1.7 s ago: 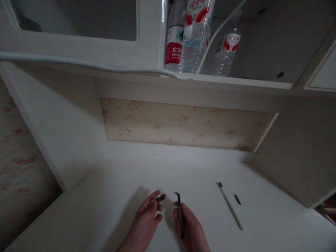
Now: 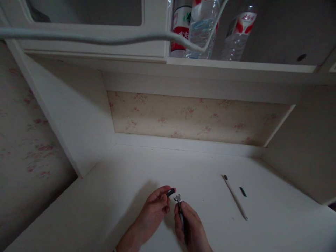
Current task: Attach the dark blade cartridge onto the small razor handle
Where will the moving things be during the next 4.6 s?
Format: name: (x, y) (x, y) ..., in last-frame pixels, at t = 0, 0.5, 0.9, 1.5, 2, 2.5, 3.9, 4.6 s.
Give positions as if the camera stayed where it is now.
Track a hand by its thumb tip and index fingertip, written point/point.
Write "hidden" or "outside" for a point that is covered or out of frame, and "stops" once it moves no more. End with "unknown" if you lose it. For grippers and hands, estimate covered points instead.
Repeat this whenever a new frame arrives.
dark blade cartridge: (170, 193) (171, 193) (172, 195) (174, 197) stops
left hand: (168, 196)/(169, 188) (168, 197)/(170, 189) (169, 199)/(171, 190) (171, 202)/(175, 192) (172, 205)/(175, 196) (172, 205)/(174, 196) (169, 203)/(171, 195) (170, 203)/(172, 195)
right hand: (182, 202)/(175, 212) (181, 202)/(175, 214) (179, 204)/(177, 218) (178, 205)/(175, 218) (180, 205)/(179, 221) (179, 205)/(176, 219) (177, 209)/(174, 224) (178, 207)/(173, 222)

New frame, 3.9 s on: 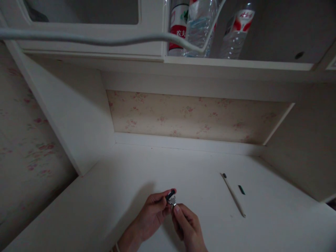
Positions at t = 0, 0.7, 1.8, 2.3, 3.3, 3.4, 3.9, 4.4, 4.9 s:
small dark razor handle: (176, 212) (176, 210) (178, 208) (182, 222) (178, 209) (178, 208) stops
left hand: (167, 200)/(170, 192) (168, 200)/(171, 192) (170, 204)/(173, 196) (170, 208)/(175, 197) (170, 205)/(174, 197) (170, 204)/(174, 196) (171, 206)/(174, 198) (167, 202)/(169, 192) (170, 205)/(172, 193)
right hand: (176, 206)/(172, 220) (176, 204)/(172, 218) (176, 201)/(175, 218) (178, 202)/(169, 216) (177, 201)/(178, 219) stops

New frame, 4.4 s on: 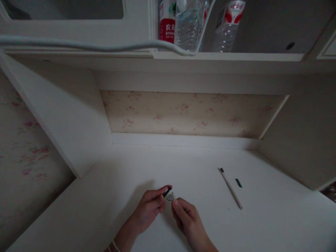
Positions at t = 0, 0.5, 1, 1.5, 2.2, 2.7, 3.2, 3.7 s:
small dark razor handle: (174, 205) (174, 203) (175, 209) (178, 214) (173, 201) (172, 201) (191, 188) (220, 178)
dark blade cartridge: (167, 192) (168, 193) (168, 197) (168, 195) (167, 191) (167, 190) (188, 172) (214, 171)
left hand: (164, 199)/(166, 189) (167, 202)/(169, 190) (167, 204)/(171, 198) (167, 202)/(171, 193) (166, 193)/(170, 190) (167, 190)/(170, 191) (169, 195)/(168, 183) (172, 199)/(172, 188)
right hand: (174, 198)/(177, 216) (173, 198)/(175, 215) (173, 199)/(175, 217) (175, 197)/(169, 213) (173, 198)/(166, 199) (166, 201)/(162, 196) (188, 184)/(189, 181) (219, 180)/(219, 180)

